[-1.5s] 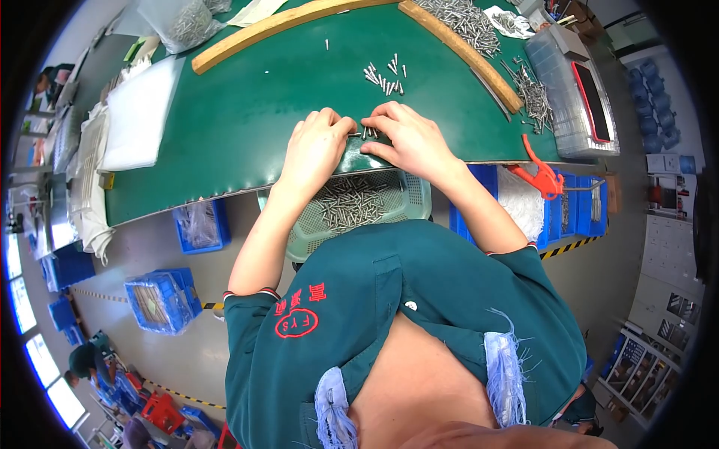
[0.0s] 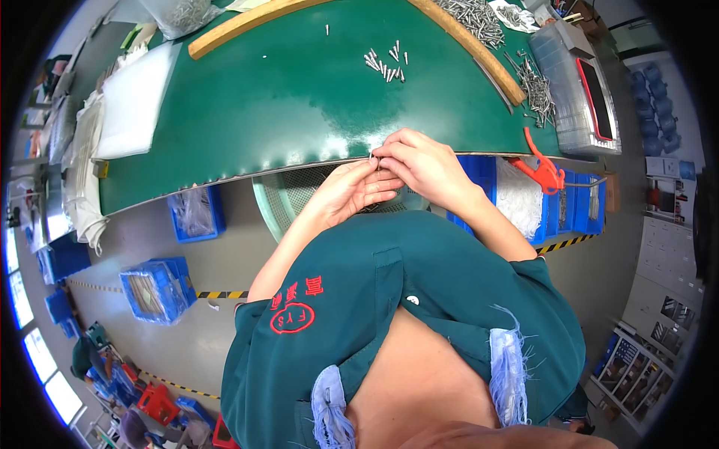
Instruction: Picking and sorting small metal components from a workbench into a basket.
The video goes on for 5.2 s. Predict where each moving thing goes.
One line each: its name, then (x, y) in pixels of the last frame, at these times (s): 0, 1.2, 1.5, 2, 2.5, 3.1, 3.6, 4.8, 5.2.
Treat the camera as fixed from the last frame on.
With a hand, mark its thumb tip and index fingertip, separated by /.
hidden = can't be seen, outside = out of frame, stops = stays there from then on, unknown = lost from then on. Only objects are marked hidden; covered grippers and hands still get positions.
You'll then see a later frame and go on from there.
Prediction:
bunch of small metal pins: (376, 161) (372, 153) (372, 152) (373, 156) (344, 146) (349, 150) (367, 155) hidden hidden
left hand: (371, 156)/(389, 164) (369, 155)/(385, 147) (369, 154)/(381, 153) (366, 156)/(377, 164) (345, 149)/(364, 157) (352, 157)/(365, 168) (344, 168)/(351, 161) (316, 29)/(326, 19) (286, 44)/(283, 42)
right hand: (386, 166)/(380, 152) (389, 160)/(382, 116) (387, 158)/(379, 116) (382, 145)/(369, 123) (373, 163)/(357, 156) (366, 147)/(352, 139) (371, 141)/(362, 151) (354, 6)/(349, 1) (357, 7)/(359, 5)

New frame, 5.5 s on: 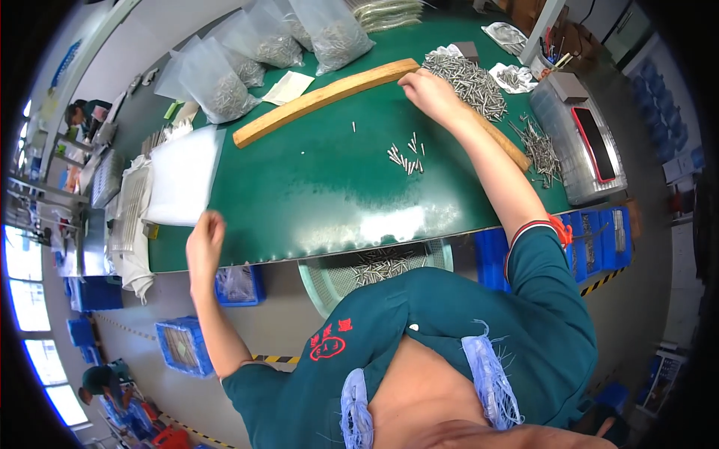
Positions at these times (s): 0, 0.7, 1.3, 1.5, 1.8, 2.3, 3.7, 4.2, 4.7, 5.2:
single metal pin: (354, 127) (354, 127) (354, 127) (354, 127) (354, 127) (385, 174) hidden hidden hidden hidden
single metal pin: hidden hidden (437, 162) (429, 167) (431, 186) hidden hidden hidden hidden hidden
left hand: (222, 225)/(218, 225) (281, 168)/(294, 149) (204, 330)/(199, 330) (190, 294)/(187, 296) (307, 159)/(317, 141) (372, 174)/(370, 170) (378, 221)/(386, 211) (381, 228)/(375, 216) (379, 232)/(376, 224) (383, 256)/(397, 252)
right hand: (407, 88)/(403, 84) (450, 165)/(443, 157) (438, 168)/(433, 154) (433, 175)/(429, 159) (434, 193)/(433, 181) (412, 204)/(416, 196) (402, 227)/(401, 212) (401, 233)/(400, 209) (400, 231)/(398, 210) (399, 232)/(399, 220)

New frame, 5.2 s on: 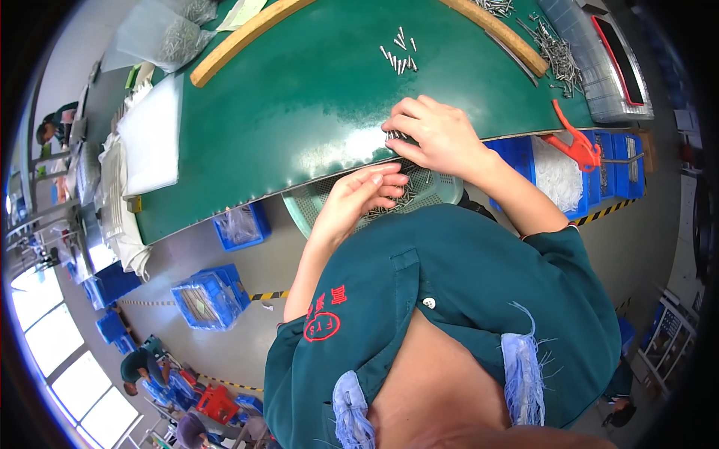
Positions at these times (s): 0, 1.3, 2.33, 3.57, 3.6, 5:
bunch of small metal pins: (397, 136) (396, 160) (397, 161) (388, 154) (388, 154) (346, 149)
left hand: (379, 172)/(395, 166) (389, 162)/(413, 174) (390, 160)/(409, 178) (381, 156)/(403, 172) (380, 155)/(402, 170) (340, 147)/(365, 156)
right hand: (396, 143)/(393, 128) (406, 169)/(387, 136) (403, 148)/(385, 142) (406, 146)/(396, 125) (407, 147)/(398, 123) (404, 141)/(388, 127)

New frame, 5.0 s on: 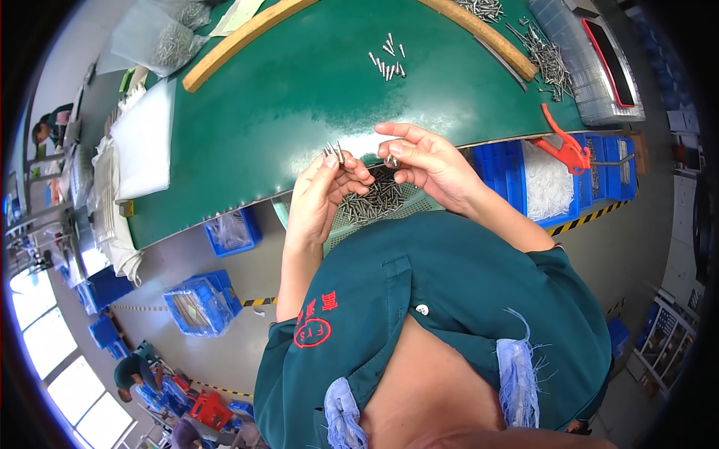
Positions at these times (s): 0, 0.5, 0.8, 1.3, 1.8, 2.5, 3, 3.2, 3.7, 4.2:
bunch of small metal pins: (335, 155) (358, 157) (347, 152) (354, 159) (373, 162) (373, 160) (384, 156) (378, 167) (371, 166) (381, 161)
left hand: (329, 153)/(354, 162) (358, 158)/(373, 163) (353, 155)/(367, 160) (357, 162)/(372, 167) (377, 167)/(391, 173) (380, 169)/(384, 167) (377, 182)/(381, 174) (375, 180)/(376, 174) (372, 177)/(377, 174) (385, 190)/(378, 174)
right hand: (393, 147)/(377, 133) (374, 157)/(367, 153) (496, 54)/(487, 52) (477, 59)/(461, 53) (384, 156)/(376, 155) (381, 159)/(377, 157) (387, 137)/(380, 153) (380, 147)/(374, 162) (386, 141)/(369, 158) (385, 149)/(375, 158)

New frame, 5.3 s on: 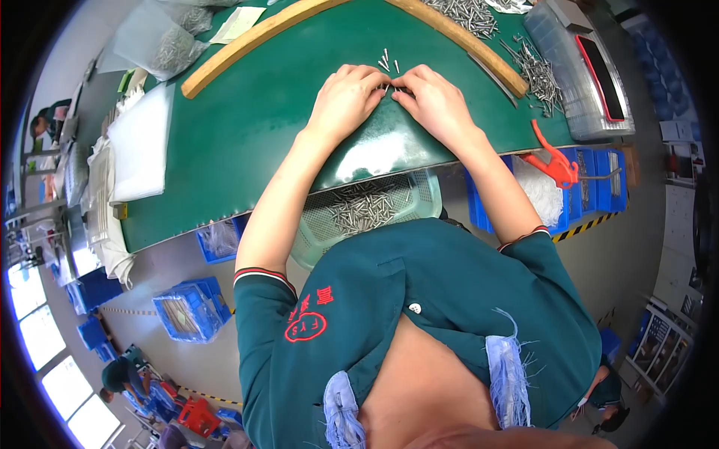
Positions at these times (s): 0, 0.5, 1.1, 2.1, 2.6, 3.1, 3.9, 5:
bunch of small metal pins: (391, 88) (382, 123) (364, 141) (375, 155) (381, 155) (386, 180) (376, 191) (372, 185)
left hand: (381, 93)/(383, 82) (355, 121)/(356, 112) (343, 141)/(337, 138) (363, 170)/(359, 160) (363, 196)/(371, 192) (373, 173)/(393, 179) (381, 191)/(394, 190) (378, 192)/(382, 187)
right hand: (399, 96)/(401, 84) (389, 134)/(389, 122) (384, 150)/(386, 142) (385, 167)/(378, 134) (379, 163)/(383, 147) (390, 184)/(386, 173) (394, 192)/(374, 160) (383, 184)/(370, 170)

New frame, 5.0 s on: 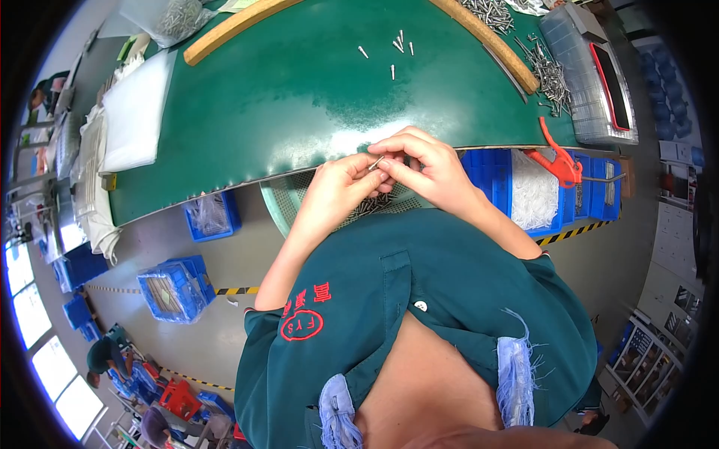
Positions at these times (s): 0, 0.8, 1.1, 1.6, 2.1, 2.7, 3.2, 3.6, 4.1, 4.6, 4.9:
bunch of small metal pins: (379, 163) (392, 168) (368, 178) hidden hidden hidden hidden hidden hidden hidden hidden
bunch of small metal pins: (401, 43) (401, 43) (401, 43) (401, 43) (394, 56) (396, 91) (397, 92) (392, 101) (379, 129) (387, 139) (389, 161)
left hand: (382, 173)/(386, 168) (343, 157)/(350, 152) (329, 107)/(331, 101) (369, 69)/(368, 63) (385, 59)/(387, 49) (382, 85)/(381, 76) (381, 81)/(382, 78) (380, 109)/(379, 97) (361, 143)/(360, 125) (370, 164)/(387, 165) (380, 159)/(396, 162)
right hand: (389, 164)/(376, 149) (391, 155)/(375, 155) (381, 168)/(370, 161) (412, 87)/(407, 76) (412, 89)/(413, 82) (413, 72)/(408, 58) (419, 87)/(416, 77) (400, 110)/(393, 93) (392, 142)/(388, 117) (388, 148)/(386, 134) (399, 167)/(390, 154)

